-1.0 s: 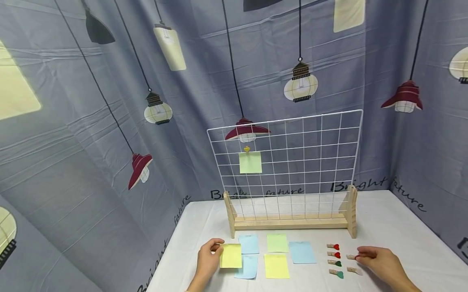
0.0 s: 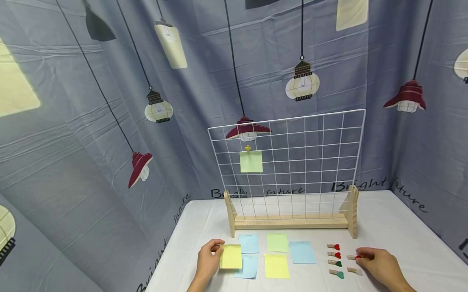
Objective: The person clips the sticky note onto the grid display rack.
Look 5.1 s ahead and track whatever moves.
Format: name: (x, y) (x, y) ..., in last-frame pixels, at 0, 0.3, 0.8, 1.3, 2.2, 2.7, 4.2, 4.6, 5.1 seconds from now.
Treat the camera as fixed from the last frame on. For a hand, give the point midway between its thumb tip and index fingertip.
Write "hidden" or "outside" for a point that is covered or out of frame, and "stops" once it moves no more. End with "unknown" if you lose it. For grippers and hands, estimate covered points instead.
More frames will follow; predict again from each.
yellow sticky note: (231, 256) (231, 257) (233, 256) (234, 253) (237, 250) (238, 250) (247, 247) (251, 245) (257, 244)
wooden clip with red heart: (354, 257) (354, 257) (354, 258) (354, 257) (354, 250) (352, 248) (338, 241) (334, 239) (328, 237)
left hand: (229, 246) (230, 246) (231, 245) (231, 244) (234, 241) (236, 240) (245, 237) (249, 235) (254, 233)
right hand: (364, 258) (364, 258) (363, 261) (365, 261) (363, 254) (358, 248) (344, 239) (340, 236) (334, 233)

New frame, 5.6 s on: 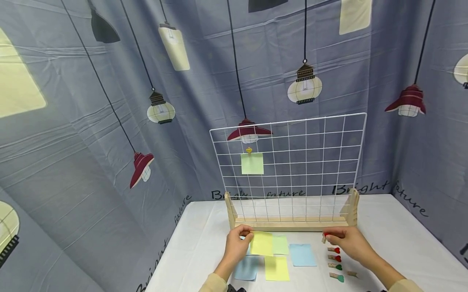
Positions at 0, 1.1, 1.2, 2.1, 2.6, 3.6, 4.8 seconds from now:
yellow sticky note: (262, 244) (270, 239) (271, 238) (277, 232) (280, 227) (283, 219) (282, 209)
wooden clip with red heart: (325, 238) (318, 228) (318, 228) (312, 220) (307, 213) (303, 203) (296, 193)
left hand: (260, 233) (268, 226) (268, 226) (274, 220) (277, 214) (280, 207) (279, 199)
right hand: (331, 234) (324, 225) (324, 224) (318, 218) (314, 212) (310, 202) (303, 190)

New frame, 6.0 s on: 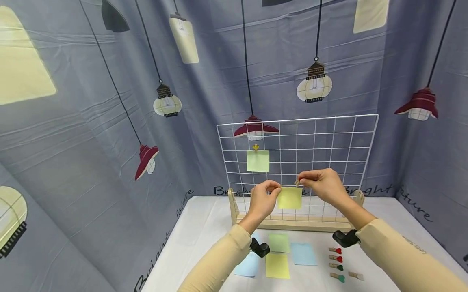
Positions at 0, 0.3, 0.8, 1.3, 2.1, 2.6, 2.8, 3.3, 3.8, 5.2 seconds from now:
yellow sticky note: (290, 198) (290, 194) (291, 187) (290, 181) (289, 171) (290, 167) (290, 165) (289, 163) stops
wooden clip with red heart: (298, 182) (297, 179) (297, 174) (296, 168) (293, 157) (291, 152) (292, 150) (290, 148) stops
left hand: (287, 187) (287, 184) (288, 176) (287, 170) (286, 161) (287, 156) (287, 154) stops
right hand: (305, 180) (304, 178) (306, 172) (305, 166) (302, 156) (300, 150) (299, 149) (298, 146) stops

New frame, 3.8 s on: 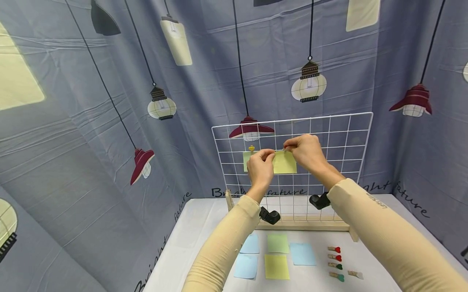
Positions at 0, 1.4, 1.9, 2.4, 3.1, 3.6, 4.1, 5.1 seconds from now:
left hand: (280, 152) (280, 153) (278, 156) (280, 159) (282, 164) (280, 169) (278, 175) (275, 184)
right hand: (291, 146) (290, 144) (289, 145) (292, 149) (291, 158) (294, 165) (298, 171) (299, 182)

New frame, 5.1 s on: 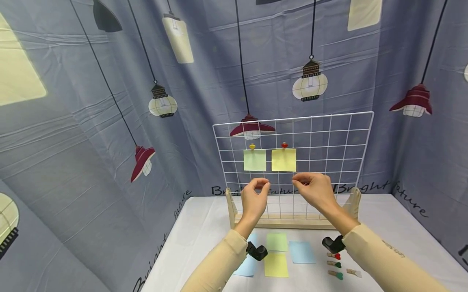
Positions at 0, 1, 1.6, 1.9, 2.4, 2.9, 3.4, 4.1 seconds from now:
left hand: (275, 183) (269, 196) (264, 200) (260, 203) (255, 207) (249, 208) (244, 209) (243, 214)
right hand: (299, 181) (304, 193) (312, 198) (316, 202) (321, 205) (326, 206) (332, 206) (344, 211)

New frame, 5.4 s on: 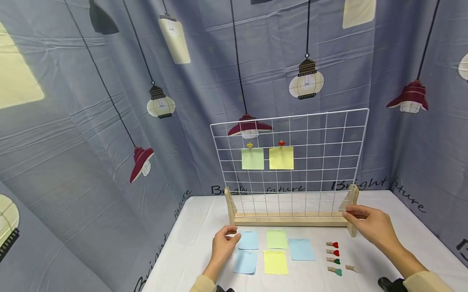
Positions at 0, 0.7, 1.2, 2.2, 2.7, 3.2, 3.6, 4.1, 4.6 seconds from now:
blue sticky note: (245, 261) (245, 261) (245, 261) (245, 261) (247, 262) (245, 259) (243, 257) (243, 253) (242, 247)
left hand: (245, 233) (245, 242) (246, 246) (245, 253) (245, 254) (243, 250) (241, 247) (241, 243) (240, 237)
right hand: (350, 211) (352, 213) (354, 216) (357, 222) (358, 222) (358, 222) (358, 225) (359, 229) (359, 236)

